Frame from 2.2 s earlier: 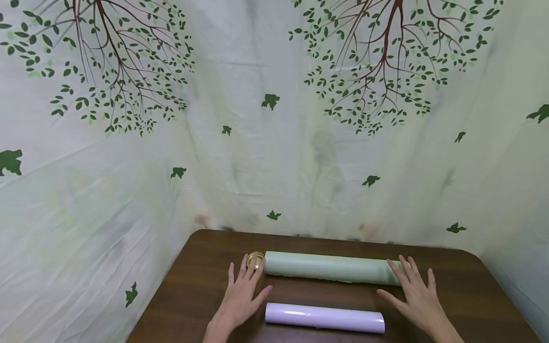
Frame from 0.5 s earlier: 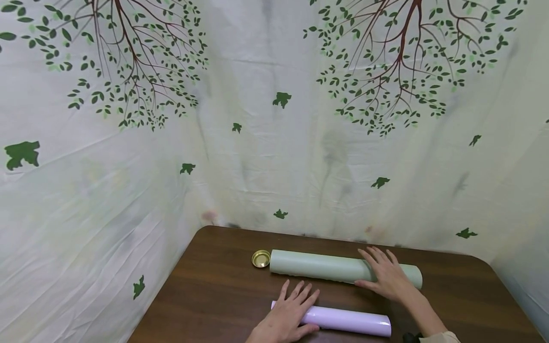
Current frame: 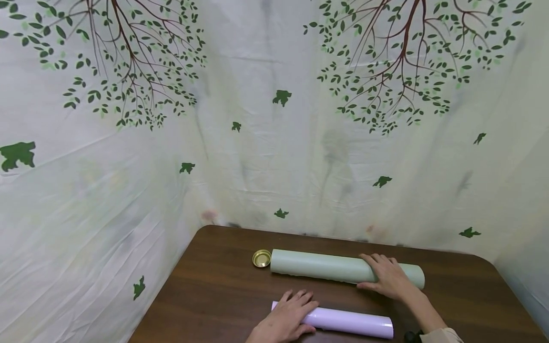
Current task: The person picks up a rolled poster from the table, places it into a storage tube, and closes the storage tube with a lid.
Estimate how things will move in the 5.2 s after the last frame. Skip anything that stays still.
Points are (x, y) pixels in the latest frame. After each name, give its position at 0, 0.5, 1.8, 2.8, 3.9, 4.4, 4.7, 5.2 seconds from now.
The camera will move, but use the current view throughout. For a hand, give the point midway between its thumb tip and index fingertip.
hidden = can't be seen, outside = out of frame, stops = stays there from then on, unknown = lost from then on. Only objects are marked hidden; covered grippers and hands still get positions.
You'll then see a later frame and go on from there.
rolled lavender poster: (333, 319) (325, 310) (252, 266) (256, 266) (266, 275) (266, 278) (265, 279) (262, 281)
pale green storage tube: (347, 269) (347, 270) (402, 270) (386, 276) (367, 283) (364, 288) (363, 289) (360, 290)
left hand: (309, 316) (302, 308) (235, 268) (234, 267) (254, 274) (262, 276) stops
right hand: (349, 269) (351, 271) (403, 273) (389, 278) (372, 284) (369, 288) (368, 289) (365, 290)

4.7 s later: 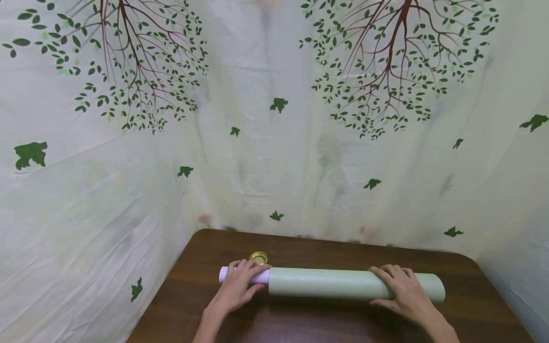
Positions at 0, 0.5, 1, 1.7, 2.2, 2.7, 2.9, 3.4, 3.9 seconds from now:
rolled lavender poster: (262, 277) (260, 279) (261, 281) (255, 270) (255, 264) (254, 265) (254, 266) (260, 270) (265, 273)
left hand: (260, 276) (259, 278) (260, 276) (250, 261) (228, 247) (234, 254) (234, 254) (245, 264) (257, 269)

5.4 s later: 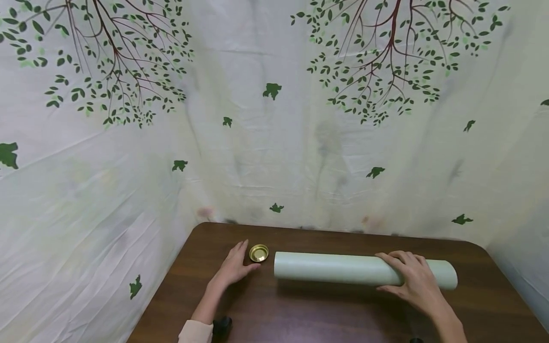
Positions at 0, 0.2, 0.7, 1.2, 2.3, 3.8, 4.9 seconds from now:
round gold lid: (259, 253) (259, 253) (262, 252) (264, 245) (272, 253) (271, 248) (270, 259)
left hand: (246, 252) (251, 251) (256, 251) (262, 244) (271, 253) (266, 246) (268, 259)

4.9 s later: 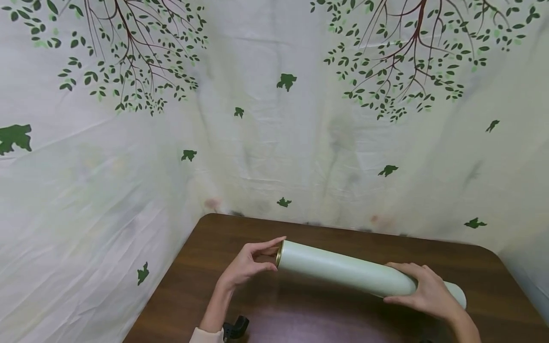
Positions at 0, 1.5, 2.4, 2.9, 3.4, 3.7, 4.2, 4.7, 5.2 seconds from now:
pale green storage tube: (371, 277) (374, 280) (370, 281) (371, 285) (362, 274) (353, 267) (347, 267) stops
left hand: (275, 253) (276, 254) (271, 258) (273, 259) (269, 256) (266, 252) stops
right hand: (377, 281) (377, 283) (372, 285) (371, 287) (364, 277) (356, 269) (349, 269) stops

